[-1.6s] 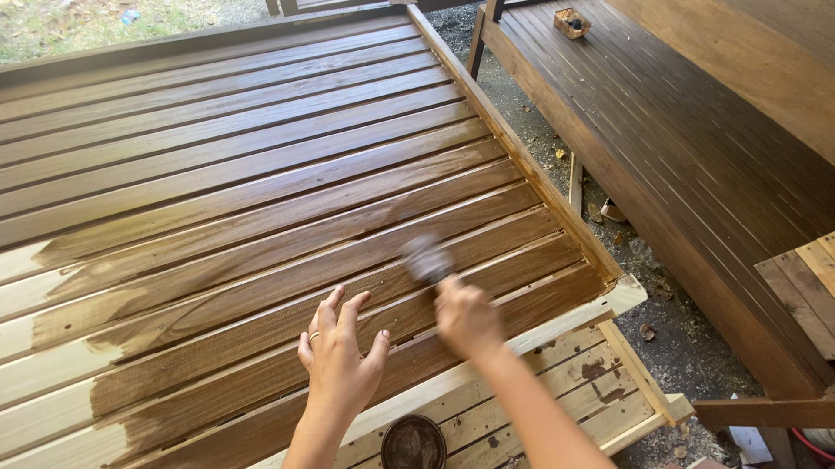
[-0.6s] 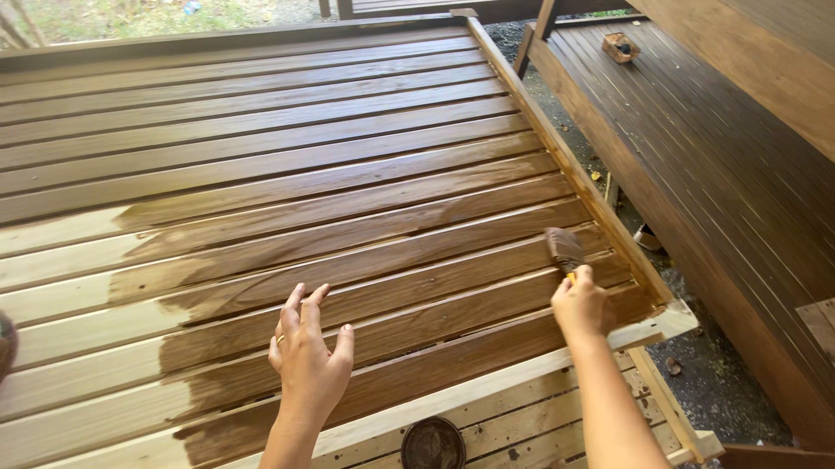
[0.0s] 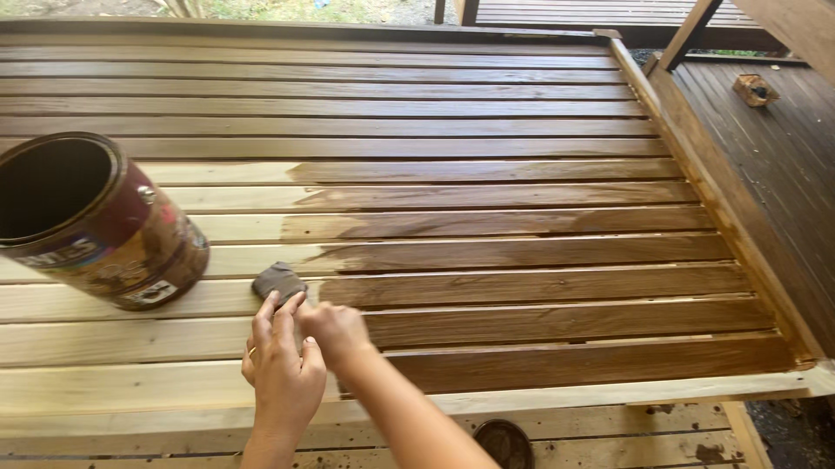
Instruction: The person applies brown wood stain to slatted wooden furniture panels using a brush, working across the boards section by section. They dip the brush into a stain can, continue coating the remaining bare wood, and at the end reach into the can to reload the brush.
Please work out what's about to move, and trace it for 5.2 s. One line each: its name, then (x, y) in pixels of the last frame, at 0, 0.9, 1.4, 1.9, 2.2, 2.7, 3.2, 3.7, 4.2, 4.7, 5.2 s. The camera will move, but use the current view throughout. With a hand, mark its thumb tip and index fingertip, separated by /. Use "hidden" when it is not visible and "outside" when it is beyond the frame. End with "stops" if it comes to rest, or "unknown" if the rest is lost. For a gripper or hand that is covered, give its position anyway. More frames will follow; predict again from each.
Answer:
paintbrush with yellow handle: (288, 292) (334, 343) (634, 320) (516, 300) (459, 306) (200, 344) (246, 269) (250, 192) (226, 146) (125, 108) outside
open Davies wood stain can: (102, 221) (102, 221) (102, 221) (102, 221) (102, 221) (102, 221) (105, 229) (127, 229) (117, 225) (49, 213) outside
left hand: (309, 341)/(298, 295) (300, 385)/(289, 335) (359, 389)/(341, 340) (323, 361)/(296, 317) (248, 353)/(235, 310) (159, 355)/(141, 303) (119, 288)/(54, 226) (122, 290)/(72, 205) (127, 281)/(84, 194) (64, 270)/(32, 206) outside
right hand: (305, 334)/(307, 303) (364, 372)/(355, 360) (627, 339)/(631, 333) (519, 326)/(527, 322) (447, 331)/(462, 320) (195, 375)/(217, 362) (232, 308)/(255, 303) (238, 220)/(246, 216) (223, 186)/(234, 180) (130, 145)/(137, 144) outside/(2, 152)

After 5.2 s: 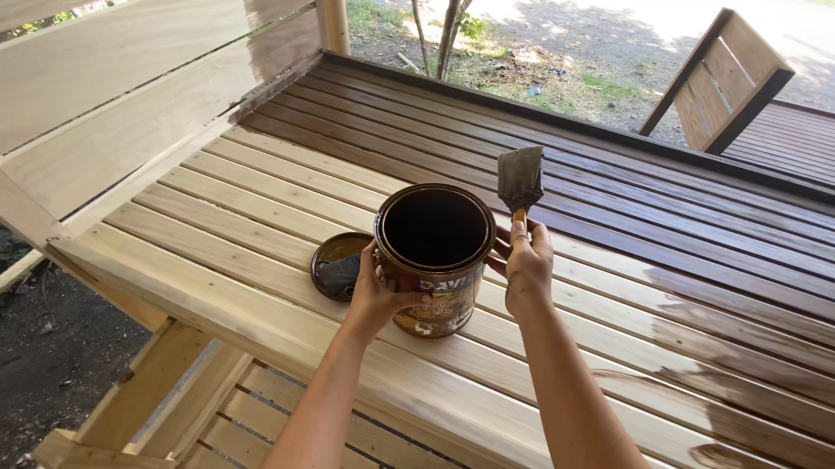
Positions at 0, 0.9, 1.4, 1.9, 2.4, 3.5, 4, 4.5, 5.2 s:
paintbrush with yellow handle: (519, 198) (375, 173) (354, 174) (328, 175) (270, 127) (255, 139) (208, 147) (237, 158) (262, 142)
open Davies wood stain can: (434, 258) (284, 206) (266, 203) (240, 202) (263, 204) (240, 191) (239, 194) (240, 196) (251, 196)
left hand: (431, 300)/(386, 236) (277, 246)/(266, 187) (252, 243)/(252, 193) (225, 235)/(227, 191) (231, 245)/(199, 189) (265, 224)/(202, 165) (263, 222)/(218, 169) (247, 225)/(222, 169) (216, 208)/(220, 168)
right hand: (519, 221)/(511, 220) (370, 191)/(367, 192) (343, 193)/(343, 195) (316, 197)/(320, 199) (290, 152)/(300, 144) (277, 143)/(276, 140) (233, 152)/(223, 142) (243, 152)/(260, 147) (280, 133)/(287, 133)

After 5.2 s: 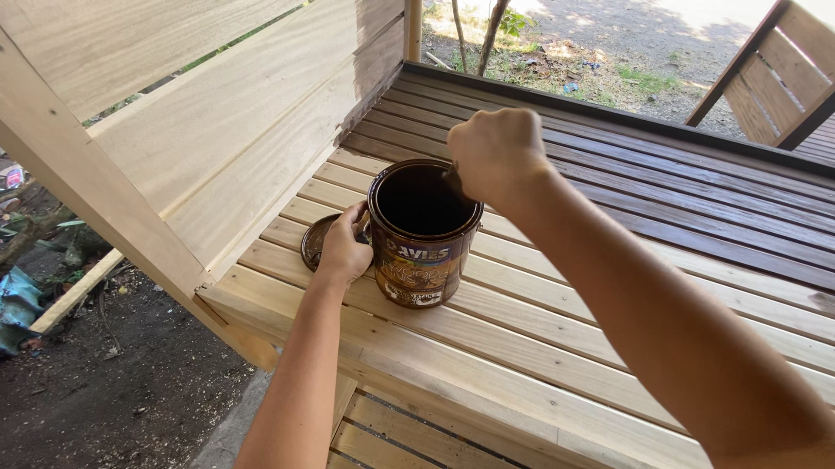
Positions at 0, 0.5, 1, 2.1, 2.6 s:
paintbrush with yellow handle: (455, 180) (452, 211) (420, 213) (444, 167) (438, 164)
left hand: (373, 246)/(370, 202) (377, 254)/(345, 198) (407, 251)/(377, 211) stops
right hand: (479, 170)/(484, 170) (486, 206)/(488, 193) (429, 209)/(436, 200) (466, 176)/(469, 175) (470, 168)/(471, 169)

